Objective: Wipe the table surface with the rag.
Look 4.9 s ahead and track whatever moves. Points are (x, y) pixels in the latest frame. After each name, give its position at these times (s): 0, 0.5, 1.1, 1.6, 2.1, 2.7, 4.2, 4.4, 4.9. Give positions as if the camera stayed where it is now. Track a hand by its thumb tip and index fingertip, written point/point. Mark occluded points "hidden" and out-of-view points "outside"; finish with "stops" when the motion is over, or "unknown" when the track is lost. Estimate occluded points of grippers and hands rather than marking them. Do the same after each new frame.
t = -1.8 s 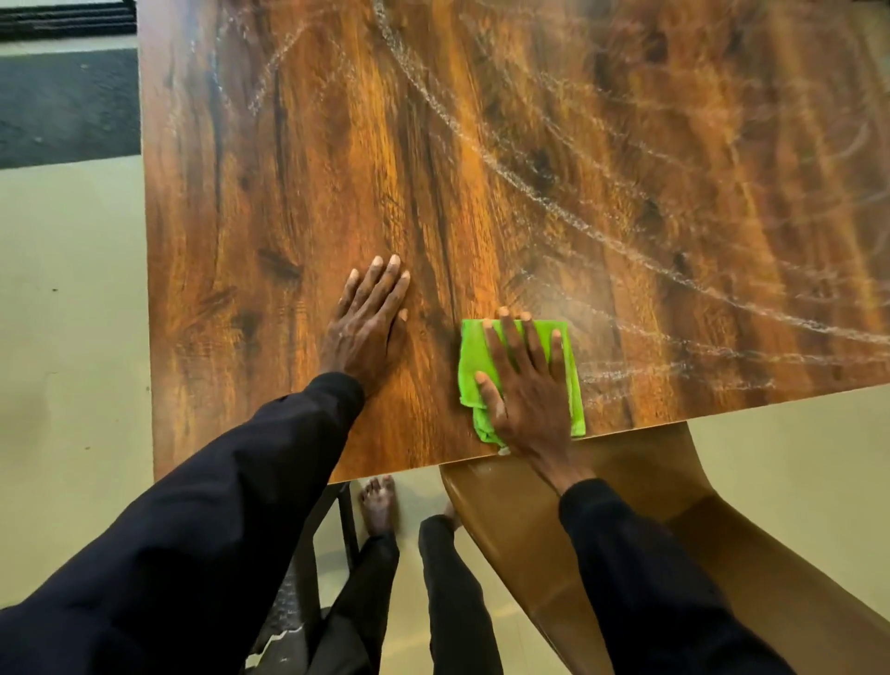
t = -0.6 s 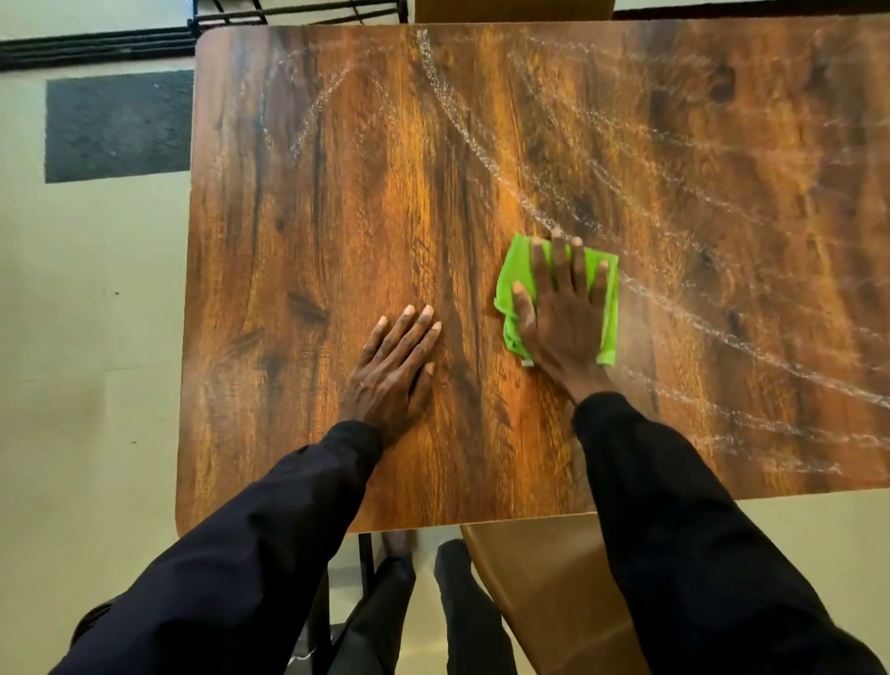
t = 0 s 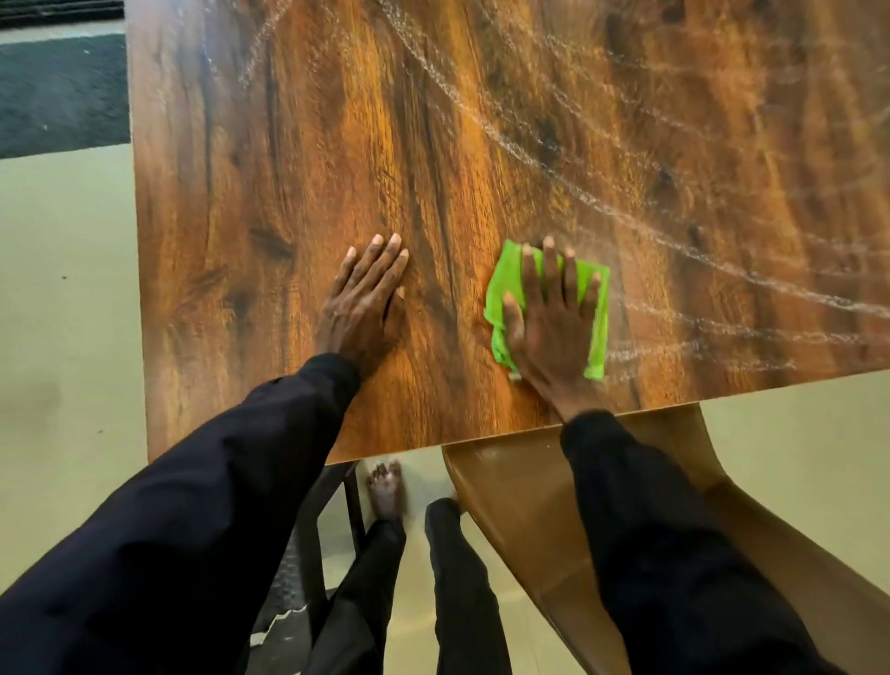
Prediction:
green cleaning rag: (548, 310) (492, 357) (377, 342) (398, 375) (411, 389) (368, 290) (529, 350) (566, 292) (581, 298)
left hand: (393, 287)/(393, 247) (292, 353)/(284, 312) (204, 381)/(188, 340) (208, 384)/(189, 342) (232, 379)/(216, 331) (221, 344)/(204, 301) (419, 304)/(417, 261) stops
right hand: (510, 294)/(535, 247) (444, 343)/(453, 288) (320, 340)/(324, 284) (355, 386)/(343, 330) (376, 387)/(372, 331) (312, 286)/(315, 232) (487, 352)/(493, 298) (529, 279)/(546, 232) (537, 281)/(547, 233)

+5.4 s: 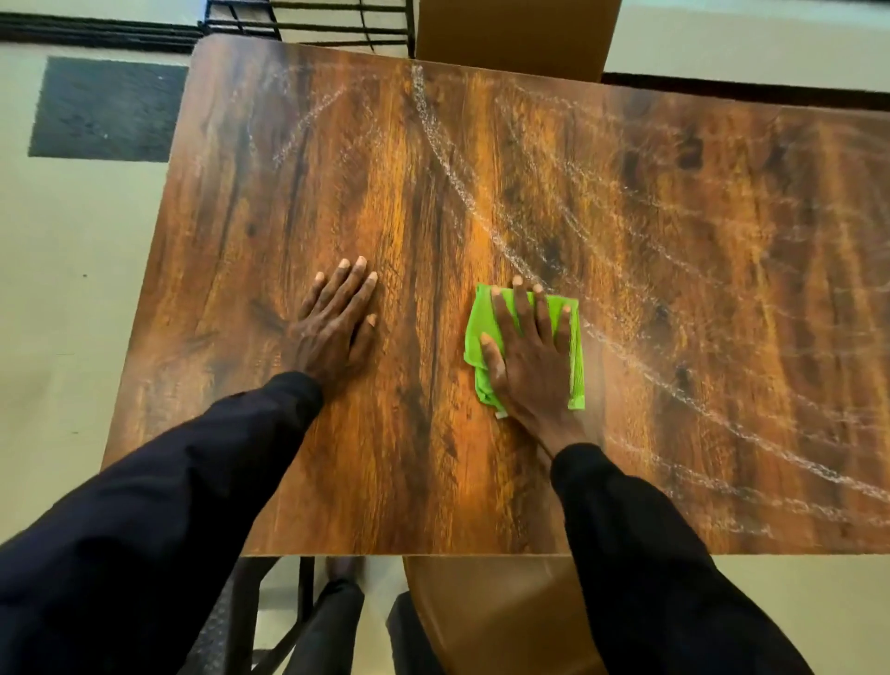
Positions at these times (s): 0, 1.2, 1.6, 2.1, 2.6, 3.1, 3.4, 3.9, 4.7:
green cleaning rag: (526, 349) (459, 331) (519, 367) (516, 457) (546, 492) (592, 481) (554, 424) (536, 354) (572, 303)
left hand: (366, 316)/(362, 272) (360, 310)/(361, 270) (363, 314)/(365, 273) (354, 405)/(362, 364) (394, 412)/(397, 365) (452, 370)/(457, 327) stops
right hand: (488, 335)/(502, 289) (418, 328)/(428, 276) (483, 350)/(505, 305) (471, 432)/(494, 383) (508, 472)/(531, 420) (555, 449)/(572, 401) (513, 414)/(527, 362) (498, 355)/(508, 305) (535, 286)/(551, 244)

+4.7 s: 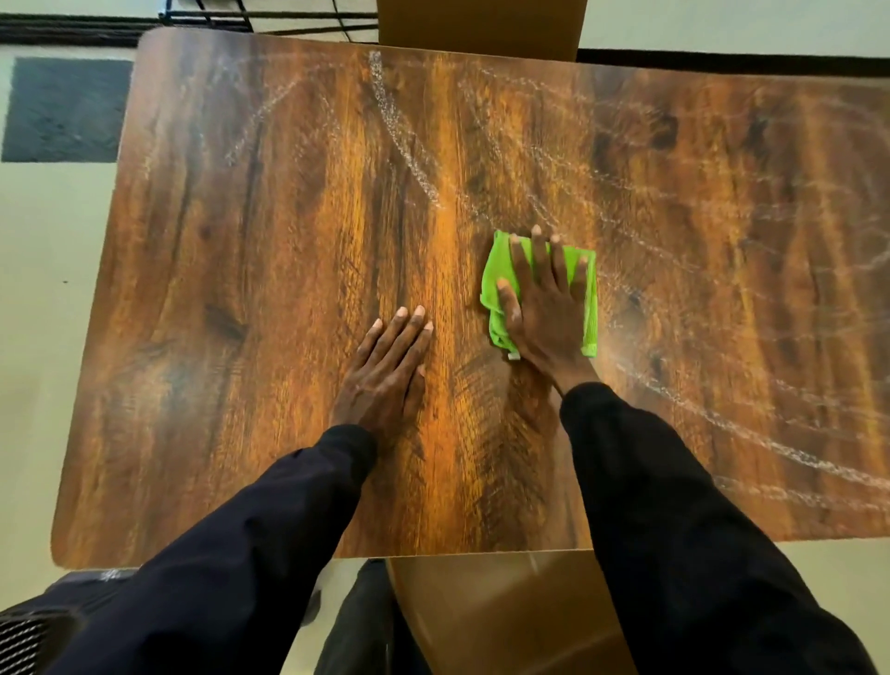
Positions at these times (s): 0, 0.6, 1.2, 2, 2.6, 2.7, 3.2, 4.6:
green cleaning rag: (540, 295) (501, 269) (513, 387) (571, 495) (555, 526) (618, 490) (641, 463) (621, 329)
left hand: (414, 364)/(418, 320) (412, 364)/(418, 321) (407, 368)/(415, 330) (436, 453)/(437, 414) (436, 459)/(426, 417) (447, 470)/(437, 427) (527, 458)/(511, 417) (536, 430)/(517, 392)
right hand: (500, 279)/(516, 234) (463, 267)/(477, 220) (470, 379)/(489, 330) (538, 489)/(541, 433) (528, 525)/(519, 466) (582, 487)/(578, 432) (604, 451)/(594, 399) (590, 337)/(560, 298)

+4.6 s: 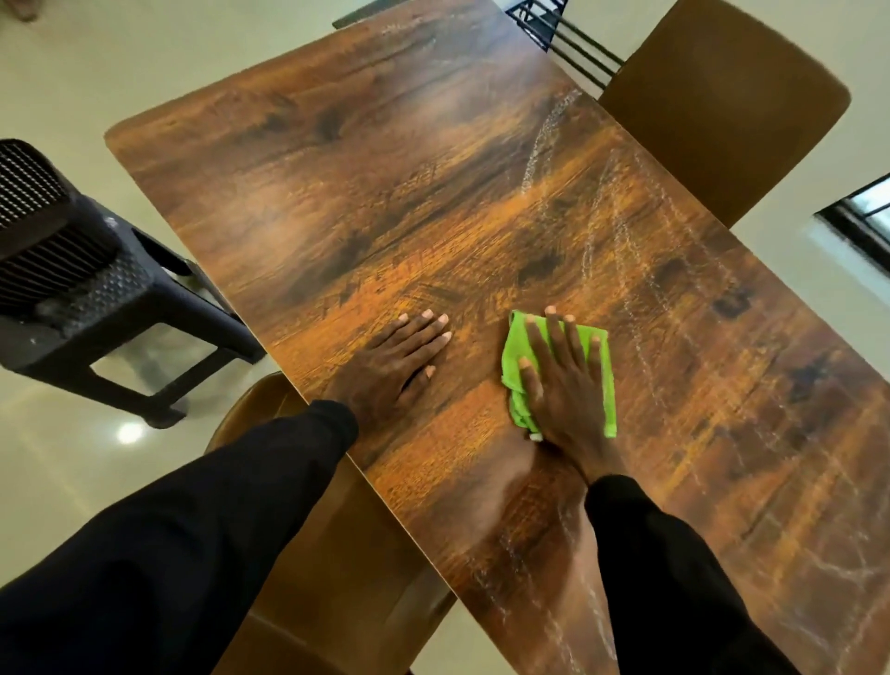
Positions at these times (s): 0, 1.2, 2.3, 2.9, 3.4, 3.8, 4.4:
green cleaning rag: (559, 374) (566, 316) (573, 523) (594, 497) (619, 441) (603, 401) (626, 349)
left hand: (428, 363)/(443, 326) (415, 348)/(424, 310) (448, 446)/(453, 399) (453, 443)/(457, 396) (472, 400)/(476, 359) stops
right hand: (531, 353)/(539, 313) (525, 307)/(538, 265) (542, 497)/(564, 453) (564, 472)/(585, 427) (587, 413)/(602, 371) (576, 382)/(581, 339) (590, 330)/(596, 291)

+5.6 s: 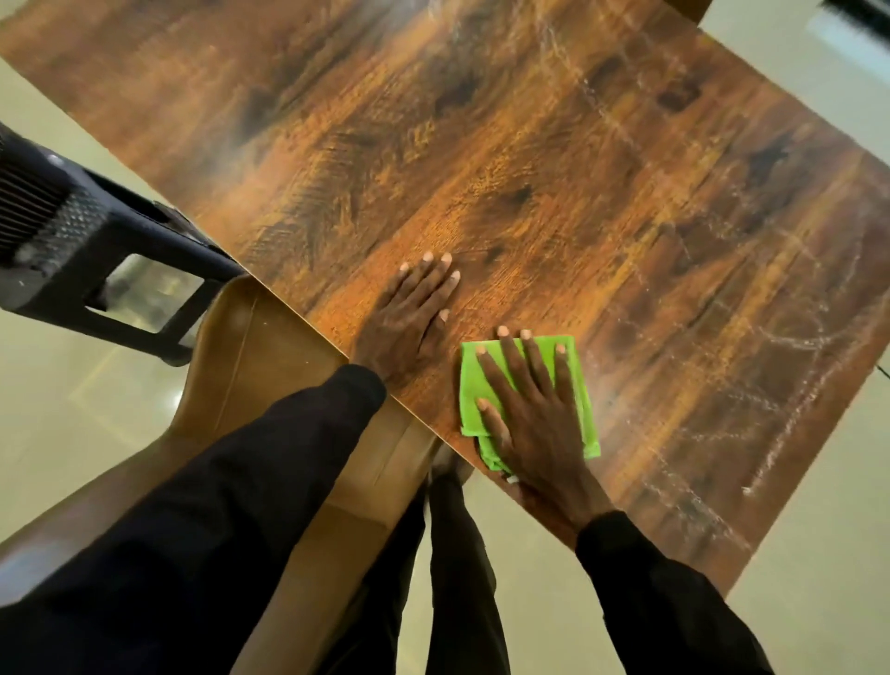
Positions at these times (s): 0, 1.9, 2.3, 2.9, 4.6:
green cleaning rag: (526, 401) hidden hidden (701, 500) (720, 415)

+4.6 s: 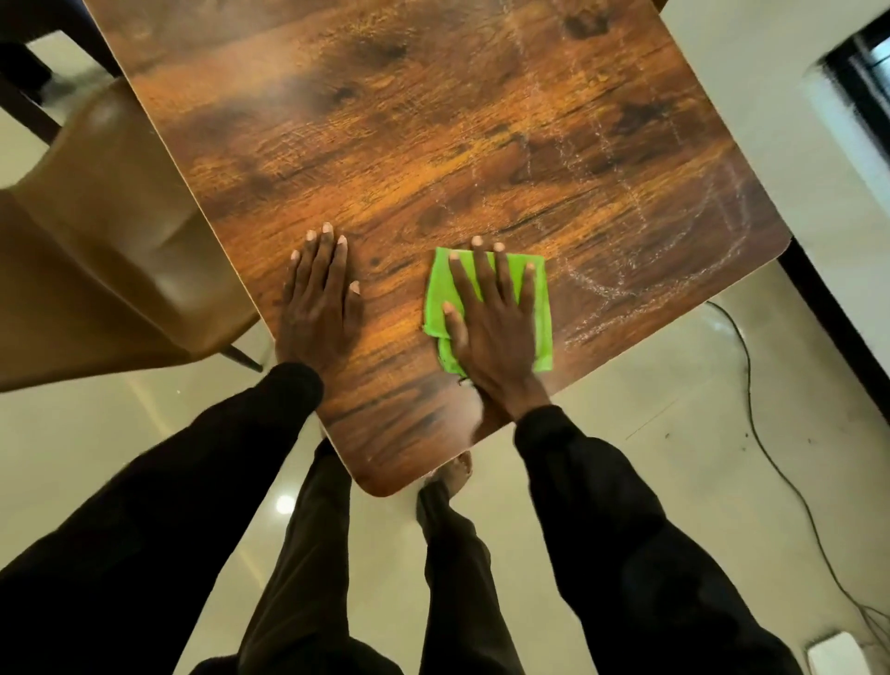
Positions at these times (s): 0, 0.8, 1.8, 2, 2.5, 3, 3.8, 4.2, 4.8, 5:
green cleaning rag: (488, 312) (504, 297) (435, 162) (406, 72) (351, 29) (364, 105) (352, 217) (403, 268) (371, 237) (317, 273)
left hand: (348, 284)/(332, 239) (350, 282)/(332, 237) (256, 89)/(249, 43) (229, 44)/outside (213, 25)/outside (213, 23)/outside (273, 131)/(283, 86) (290, 172)/(303, 124) (284, 168)/(301, 128) (276, 161)/(296, 124)
right hand: (443, 312)/(451, 262) (466, 287)/(459, 239) (398, 141)/(408, 96) (361, 58)/(376, 14) (314, 10)/outside (327, 87)/(349, 44) (311, 208)/(337, 164) (369, 231)/(404, 198) (329, 210)/(366, 173) (280, 256)/(314, 215)

